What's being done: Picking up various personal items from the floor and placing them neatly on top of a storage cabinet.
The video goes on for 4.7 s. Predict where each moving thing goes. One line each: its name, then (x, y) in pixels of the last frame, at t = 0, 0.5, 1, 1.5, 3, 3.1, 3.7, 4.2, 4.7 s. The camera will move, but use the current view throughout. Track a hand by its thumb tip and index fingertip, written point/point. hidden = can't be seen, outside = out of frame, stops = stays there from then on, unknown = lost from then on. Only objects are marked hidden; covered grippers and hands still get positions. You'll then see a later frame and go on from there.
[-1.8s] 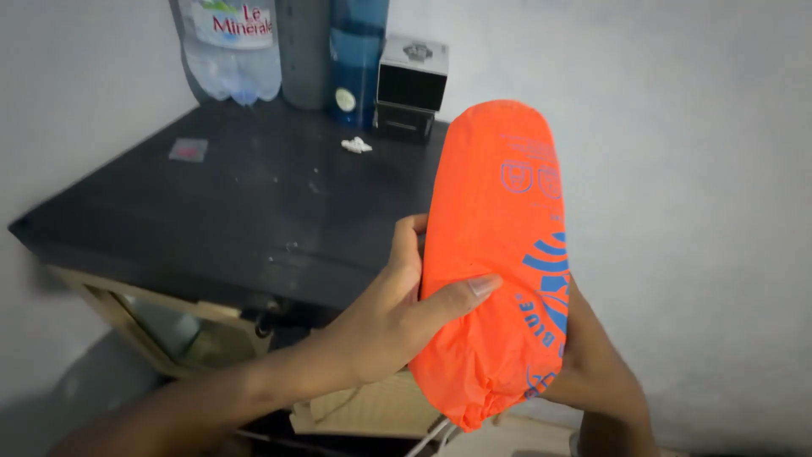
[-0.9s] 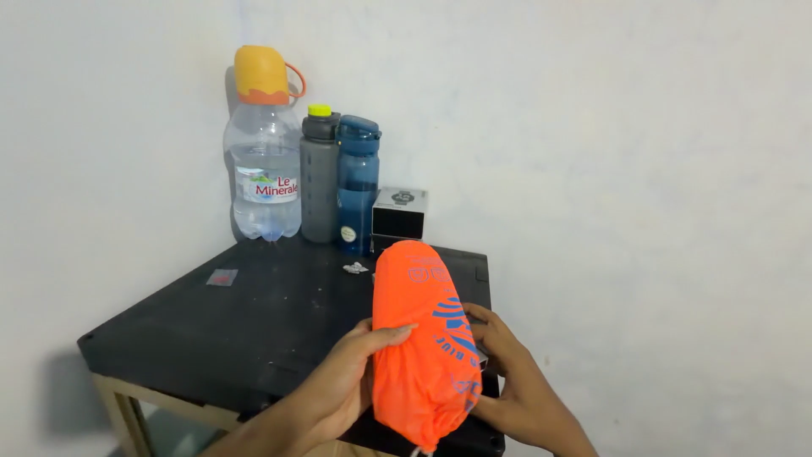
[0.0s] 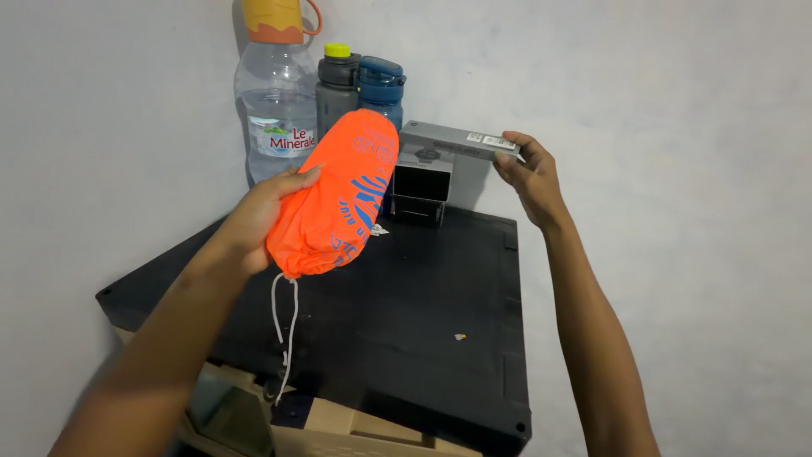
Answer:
orange drawstring pouch: (340, 197) (341, 220) (352, 249) (360, 252) (451, 265) (450, 262) (457, 215) (453, 215) (449, 228)
long gray box: (459, 141) (464, 135) (452, 150) (410, 160) (399, 158) stops
left hand: (315, 169)/(336, 177) (330, 193)/(336, 197) (353, 222)/(352, 226) (358, 225)/(358, 230) (453, 259)/(437, 258) (448, 265)/(440, 258) (466, 217)/(456, 181) (463, 224)/(450, 189) (424, 340)/(425, 271)
right hand: (498, 155)/(500, 138) (503, 139)/(506, 133) (482, 161)/(493, 150) (417, 187)/(417, 159) (465, 309)/(481, 270) (464, 307)/(479, 270) (463, 254)/(463, 214) (463, 263)/(462, 213) (521, 316)/(546, 256)

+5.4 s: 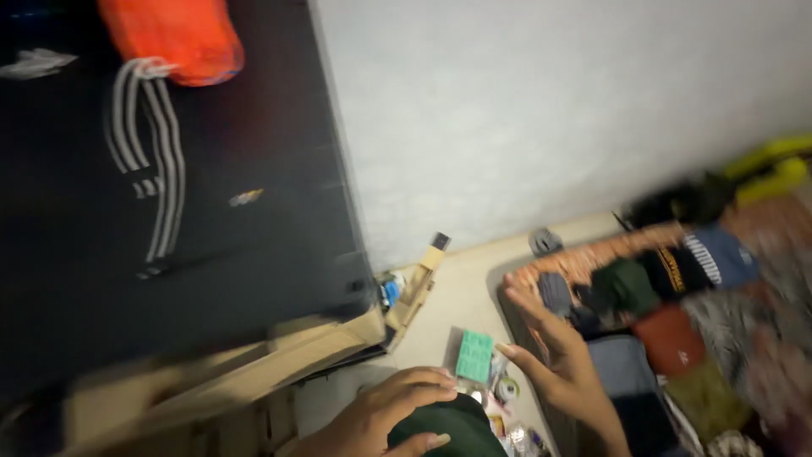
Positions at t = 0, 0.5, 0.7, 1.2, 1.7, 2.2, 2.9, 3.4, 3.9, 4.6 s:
white and green gas canister: (506, 388) (506, 388) (506, 388) (506, 388) (506, 388) (506, 388) (506, 388) (501, 402) (511, 397) (575, 367)
stack of clear phone cases: hidden (524, 446) (524, 446) (524, 446) (524, 446) (524, 446) (524, 446) (515, 453) outside (573, 430)
left hand: (440, 441)/(452, 396) (469, 396)/(477, 378) (465, 399)/(472, 387) (487, 401)/(490, 393) (523, 427)/(523, 419) (498, 419)/(499, 417) (498, 413)/(514, 387) (490, 413)/(510, 395) (499, 409)/(519, 389) (564, 390)/(577, 343)
right hand: (508, 347)/(513, 285) (499, 439)/(507, 419) outside/(509, 452) outside outside outside outside outside outside (572, 442)/(578, 436)

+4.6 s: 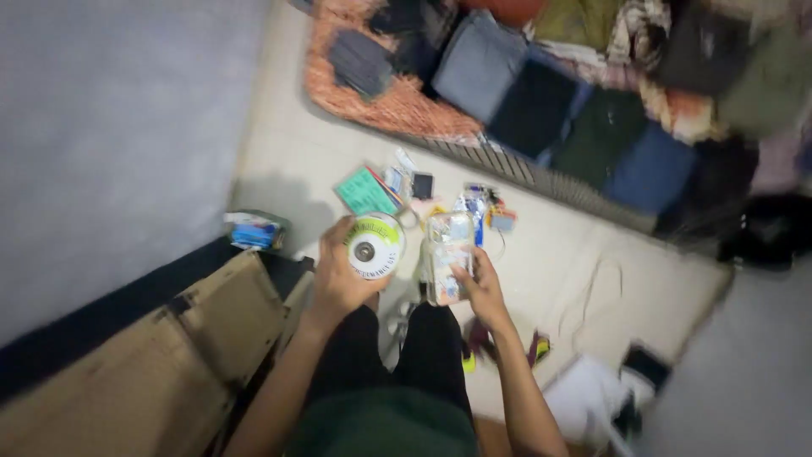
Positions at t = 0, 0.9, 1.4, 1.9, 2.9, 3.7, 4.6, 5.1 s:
white and green gas canister: (373, 246) outside outside hidden hidden hidden hidden hidden
stack of clear phone cases: (449, 258) outside outside outside hidden hidden hidden hidden
left hand: (390, 272)/(350, 218) outside outside unknown
right hand: (457, 268)/(462, 247) outside unknown

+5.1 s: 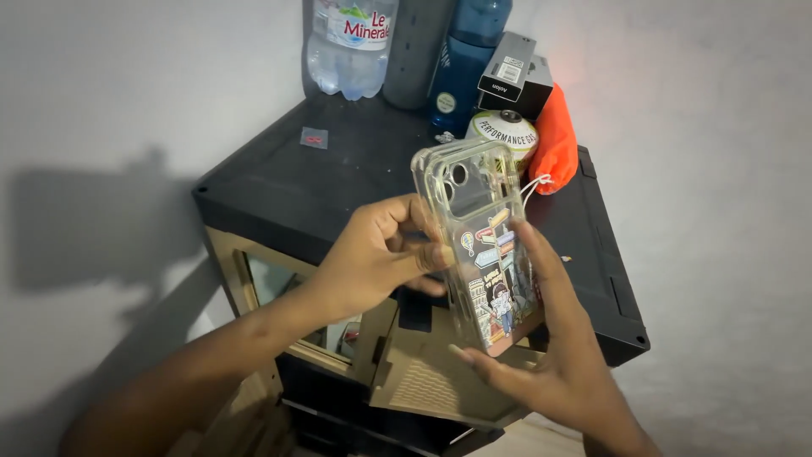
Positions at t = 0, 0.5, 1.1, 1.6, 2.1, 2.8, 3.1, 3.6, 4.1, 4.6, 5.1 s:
stack of clear phone cases: (480, 248) (461, 230) (443, 204) (399, 166) (400, 138) (417, 133) (417, 132) (419, 132) (419, 132) hidden hidden
left hand: (447, 252)/(435, 243) (441, 261)/(453, 236) (385, 236)/(400, 160) (354, 176)/(353, 155) (364, 149)/(359, 128) (391, 146)/(394, 112) (393, 139)/(397, 96) (437, 395)/(450, 359) outside outside outside
right hand: (464, 355)/(528, 219) (486, 343)/(499, 197) (490, 268)/(460, 174) (432, 211)/(413, 160) (440, 174)/(450, 157) (454, 167)/(454, 152) (439, 168)/(440, 148) (623, 425)/(627, 374) outside outside outside

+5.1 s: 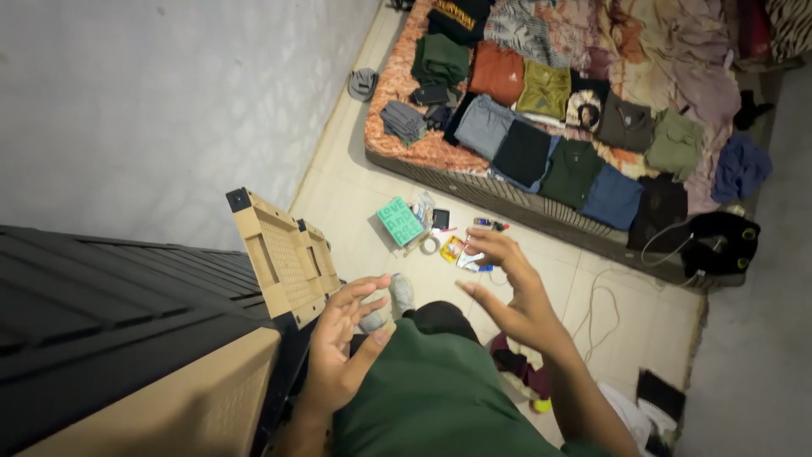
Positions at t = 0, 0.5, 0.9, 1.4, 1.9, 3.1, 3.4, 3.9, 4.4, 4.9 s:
left hand: (388, 332)/(375, 287) (373, 327)/(367, 289) (372, 312)/(354, 282) (402, 319)/(377, 302) (418, 287)/(404, 265) (497, 193)/(493, 181) (515, 190)/(511, 179) (522, 220)/(516, 212) (451, 253)/(447, 248) (450, 261)/(439, 248)
right hand: (465, 291)/(467, 251) (507, 310)/(524, 268) (523, 271)/(534, 228) (538, 229)/(537, 187) (559, 248)/(571, 207) (581, 246)/(588, 225) (581, 252)/(593, 232) (559, 250)/(571, 239) (484, 254)/(485, 252) (464, 262)/(485, 258)

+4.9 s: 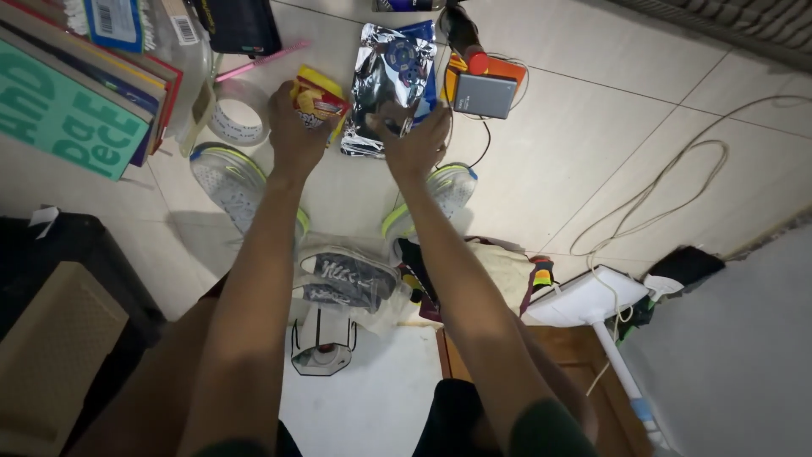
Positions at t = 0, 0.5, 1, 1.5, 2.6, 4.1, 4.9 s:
red and yellow snack packets: (318, 102) (312, 147) (247, 206) (362, 142) hidden hidden hidden
silver and blue foil pouches: (391, 86) (384, 121) (402, 173) (389, 122) hidden hidden hidden
left hand: (334, 118)/(292, 80) (333, 155)/(313, 134) (278, 206)/(261, 174) (378, 163)/(370, 133) unknown
right hand: (374, 121)/(440, 100) (382, 134)/(392, 131) (403, 178)/(406, 169) (390, 155)/(411, 148) unknown

